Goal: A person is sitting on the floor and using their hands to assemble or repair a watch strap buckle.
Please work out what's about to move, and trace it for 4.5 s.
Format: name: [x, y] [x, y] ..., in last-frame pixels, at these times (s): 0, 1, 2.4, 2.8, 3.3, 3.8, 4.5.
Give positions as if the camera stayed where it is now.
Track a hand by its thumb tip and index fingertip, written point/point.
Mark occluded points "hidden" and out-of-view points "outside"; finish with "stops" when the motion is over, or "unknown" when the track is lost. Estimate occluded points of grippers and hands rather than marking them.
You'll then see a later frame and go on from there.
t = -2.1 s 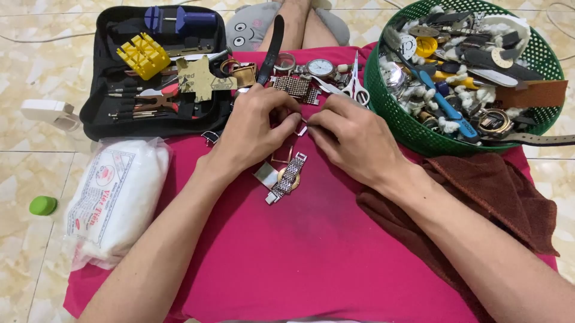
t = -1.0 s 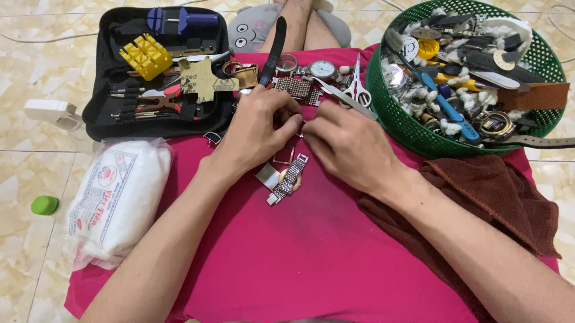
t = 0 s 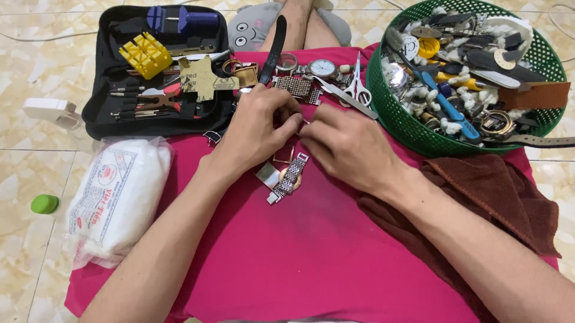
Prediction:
small rectangular metal buckle frame: [300, 129] [301, 131] [300, 131] [303, 128] [308, 126] [311, 120] [311, 119]
left hand: [297, 119]/[301, 113] [297, 122]/[301, 115] [298, 121]/[302, 114] [297, 114]/[298, 114] [294, 127]/[301, 118] [306, 134]/[306, 110] [311, 127]/[310, 105]
right hand: [305, 137]/[306, 135] [311, 129]/[312, 127] [306, 134]/[307, 134] [316, 129]/[315, 125] [323, 112]/[322, 111] [322, 113]/[318, 111] [326, 119]/[321, 116]

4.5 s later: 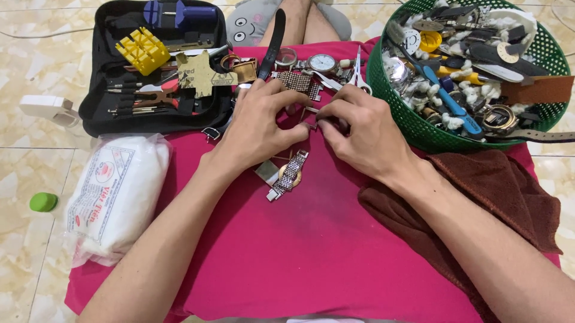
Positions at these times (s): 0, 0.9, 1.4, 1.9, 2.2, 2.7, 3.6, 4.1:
left hand: [310, 127]/[310, 104] [310, 128]/[301, 107] [298, 133]/[312, 109] [301, 133]/[309, 112] [299, 133]/[307, 112] [298, 135]/[307, 113] [307, 135]/[309, 121] [312, 122]/[310, 119]
right hand: [326, 119]/[321, 116] [327, 115]/[326, 113] [324, 119]/[322, 114] [322, 125]/[318, 123] [322, 126]/[322, 126] [322, 123]/[320, 123] [335, 107]/[319, 107] [336, 105]/[326, 101]

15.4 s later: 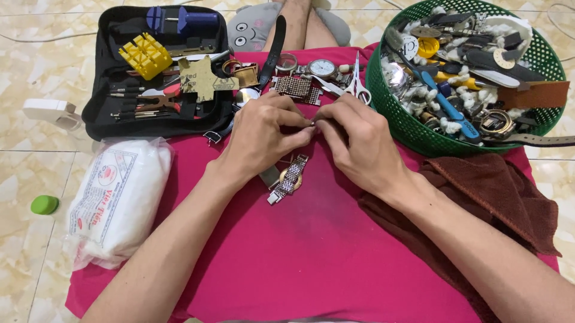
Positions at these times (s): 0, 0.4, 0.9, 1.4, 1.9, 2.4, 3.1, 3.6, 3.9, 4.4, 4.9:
small rectangular metal buckle frame: [313, 124] [314, 121] [315, 121] [315, 123] [315, 122] [313, 121] [309, 122] [316, 112] [316, 115] [314, 119] [313, 124]
left hand: [311, 129]/[310, 126] [311, 129]/[310, 126] [310, 128]/[310, 125] [311, 130]/[312, 127] [311, 129]/[310, 126] [310, 127]/[311, 123] [312, 128]/[310, 125] [310, 120]/[310, 117] [310, 119]/[310, 117] [311, 119]/[313, 117] [309, 118]/[317, 116]
right hand: [321, 117]/[317, 117] [323, 114]/[318, 112] [324, 112]/[319, 112] [324, 114]/[321, 113] [322, 116]/[317, 114] [323, 112]/[318, 110] [318, 118]/[308, 119] [332, 104]/[323, 100] [329, 113]/[319, 106] [324, 116]/[317, 109] [328, 107]/[323, 99]

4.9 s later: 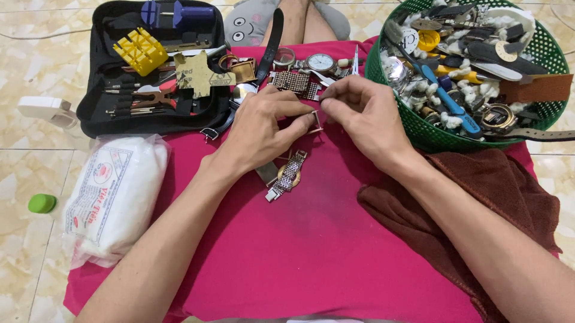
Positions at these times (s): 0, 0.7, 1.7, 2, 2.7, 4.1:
small rectangular metal buckle frame: [313, 122] [314, 124] [316, 127] [316, 126] [313, 118] [310, 106]

